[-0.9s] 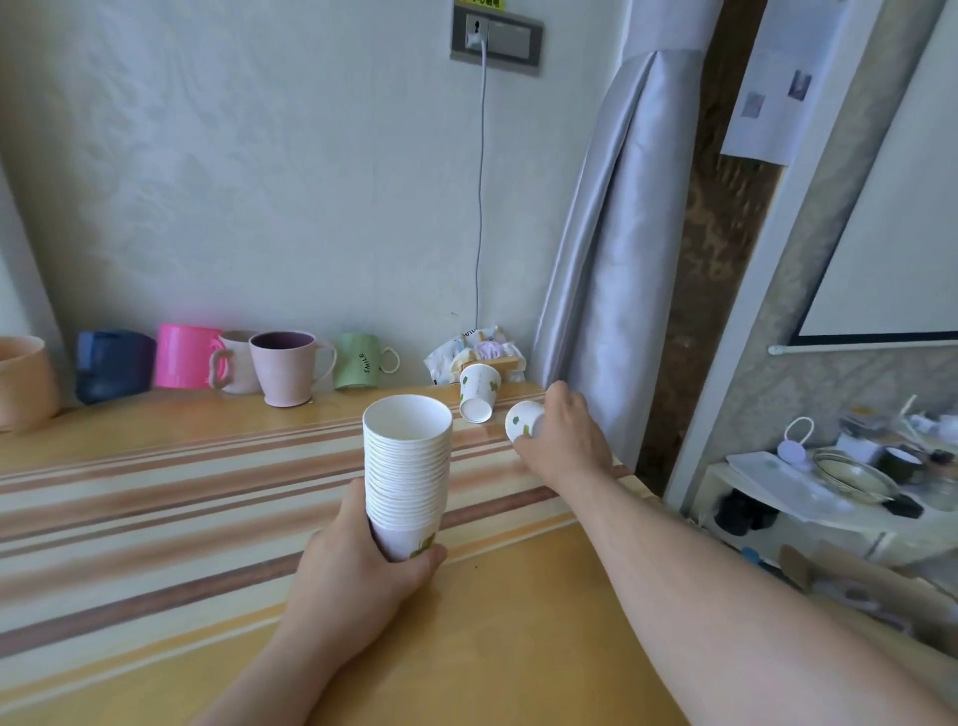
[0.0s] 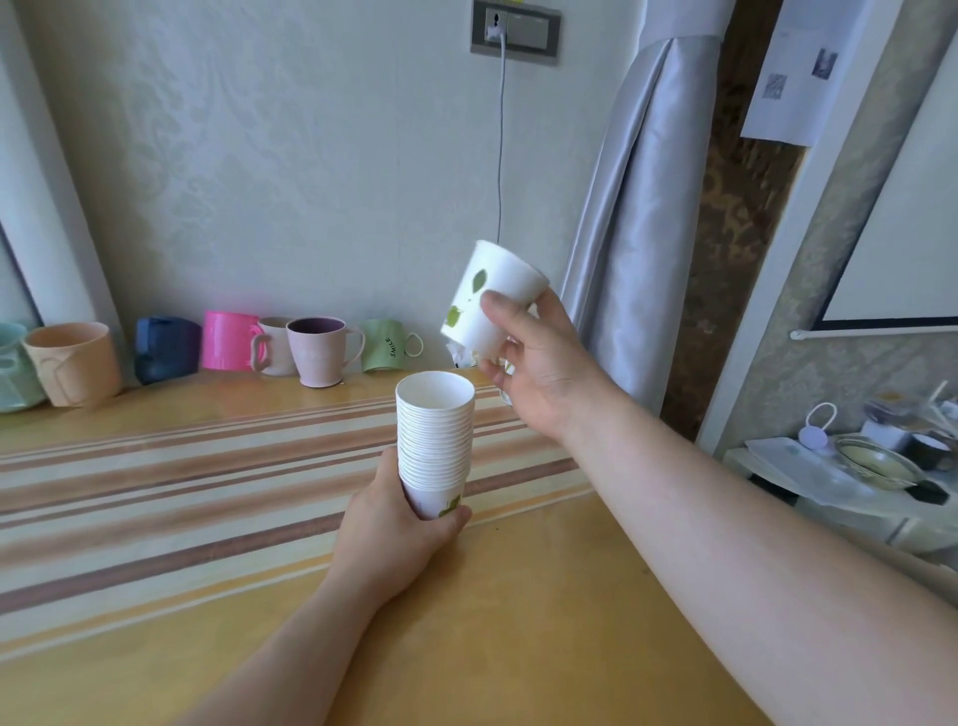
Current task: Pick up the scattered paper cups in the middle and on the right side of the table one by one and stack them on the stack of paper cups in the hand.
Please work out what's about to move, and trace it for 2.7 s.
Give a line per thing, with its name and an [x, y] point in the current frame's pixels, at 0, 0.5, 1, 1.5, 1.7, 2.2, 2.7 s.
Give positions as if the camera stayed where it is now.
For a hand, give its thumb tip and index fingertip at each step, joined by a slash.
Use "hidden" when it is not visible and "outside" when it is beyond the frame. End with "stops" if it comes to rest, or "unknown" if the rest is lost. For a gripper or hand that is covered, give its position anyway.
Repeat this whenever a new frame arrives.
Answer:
stack of white paper cups: [436, 445] [412, 426] [372, 408] [358, 412] [349, 428] [334, 479] [341, 454]
white paper cup with green leaf print: [546, 381] [546, 381] [558, 383] [488, 378] [433, 321] [287, 386] hidden
left hand: [467, 510]/[426, 463] [445, 492]/[400, 461] [408, 482]/[375, 446] [399, 477]/[364, 441] [386, 497]/[351, 460] [379, 545]/[332, 508] [372, 563]/[356, 520]
right hand: [474, 305]/[500, 281] [479, 370]/[489, 347] [538, 379]/[570, 371] [476, 374]/[505, 364] [423, 315]/[431, 313] [294, 423]/[330, 347] [311, 552]/[342, 468]

